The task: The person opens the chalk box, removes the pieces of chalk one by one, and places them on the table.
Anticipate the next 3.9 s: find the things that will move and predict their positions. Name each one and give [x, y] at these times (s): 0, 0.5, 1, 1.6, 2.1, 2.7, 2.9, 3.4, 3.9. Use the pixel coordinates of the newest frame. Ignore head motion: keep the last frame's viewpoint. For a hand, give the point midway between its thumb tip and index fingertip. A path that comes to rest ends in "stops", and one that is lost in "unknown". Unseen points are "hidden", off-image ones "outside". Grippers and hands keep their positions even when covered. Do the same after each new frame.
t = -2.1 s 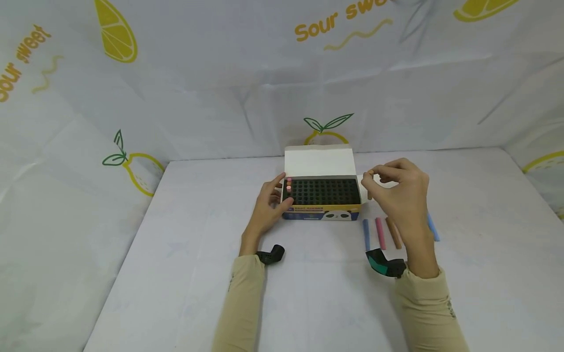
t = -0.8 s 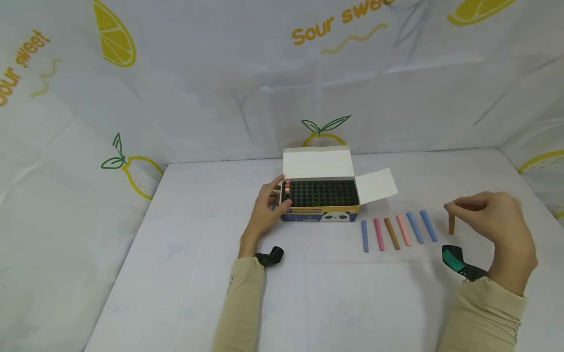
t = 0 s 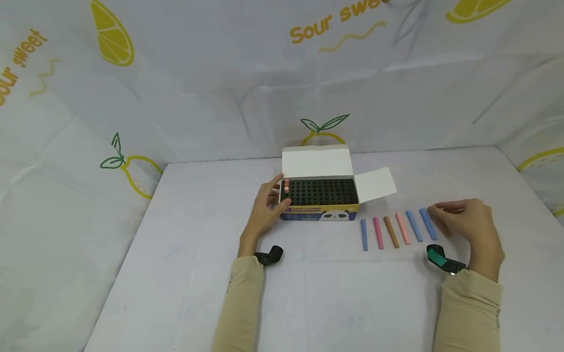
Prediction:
right hand: [443, 209] [444, 211] [444, 209] [446, 183] [396, 161] [311, 175] [295, 184] [293, 190] [291, 181]

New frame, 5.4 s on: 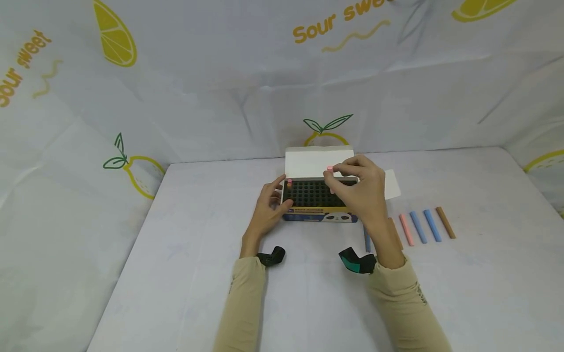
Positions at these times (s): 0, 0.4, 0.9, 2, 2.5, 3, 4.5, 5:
light pink chalk stick: [331, 180] [352, 183] [372, 182] [446, 194] [465, 219] [459, 221] stops
right hand: [337, 173] [360, 177] [380, 174] [455, 186] [474, 207] [465, 211] [463, 196] [436, 171]

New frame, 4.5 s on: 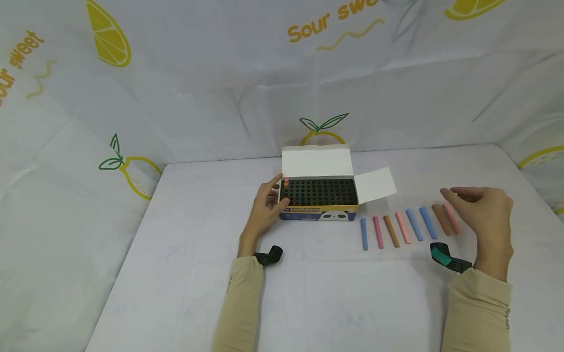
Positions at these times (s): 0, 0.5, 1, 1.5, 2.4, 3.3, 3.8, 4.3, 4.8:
brown chalk stick: [286, 185] [286, 185] [286, 185] [286, 185] [286, 183] [290, 174] [306, 175] [332, 178] [358, 181]
right hand: [457, 193] [431, 169] [367, 162] [306, 174] [291, 184] [294, 167] [311, 169] [340, 172] [367, 173]

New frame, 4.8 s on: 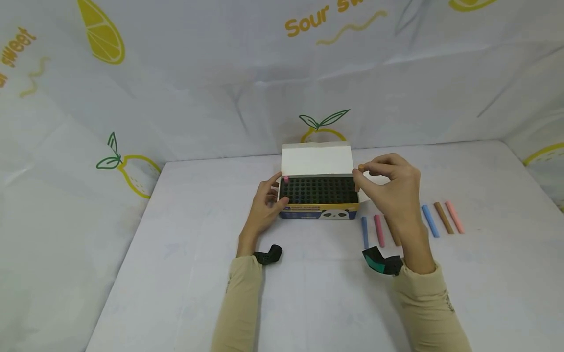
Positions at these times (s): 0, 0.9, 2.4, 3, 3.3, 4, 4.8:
brown chalk stick: [359, 179] [397, 181] [474, 215] [465, 217] stops
right hand: [367, 172] [409, 170] [485, 205] [470, 208] [468, 210] [481, 191] [419, 160]

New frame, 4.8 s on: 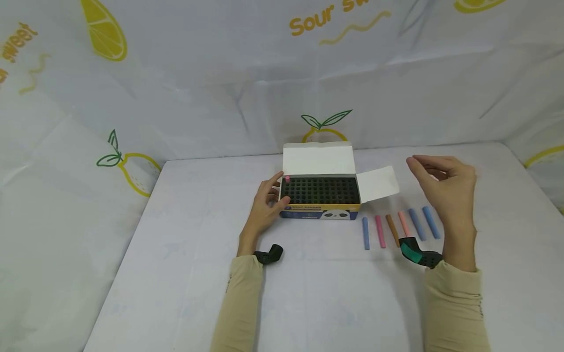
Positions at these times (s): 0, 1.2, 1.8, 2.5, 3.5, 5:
dark pink chalk stick: [287, 179] [287, 179] [287, 177] [286, 177] [285, 171] [339, 171]
right hand: [421, 161] [319, 166] [292, 177] [292, 177] [291, 167] [349, 164]

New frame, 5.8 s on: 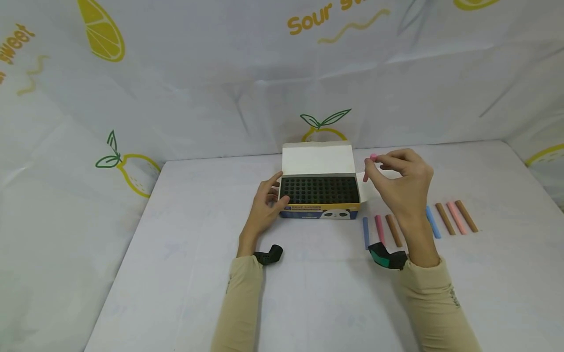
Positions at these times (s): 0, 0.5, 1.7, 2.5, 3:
dark pink chalk stick: [369, 168] [394, 171] [493, 195] [481, 212] hidden
right hand: [381, 159] [408, 163] [503, 182] [492, 205] unknown

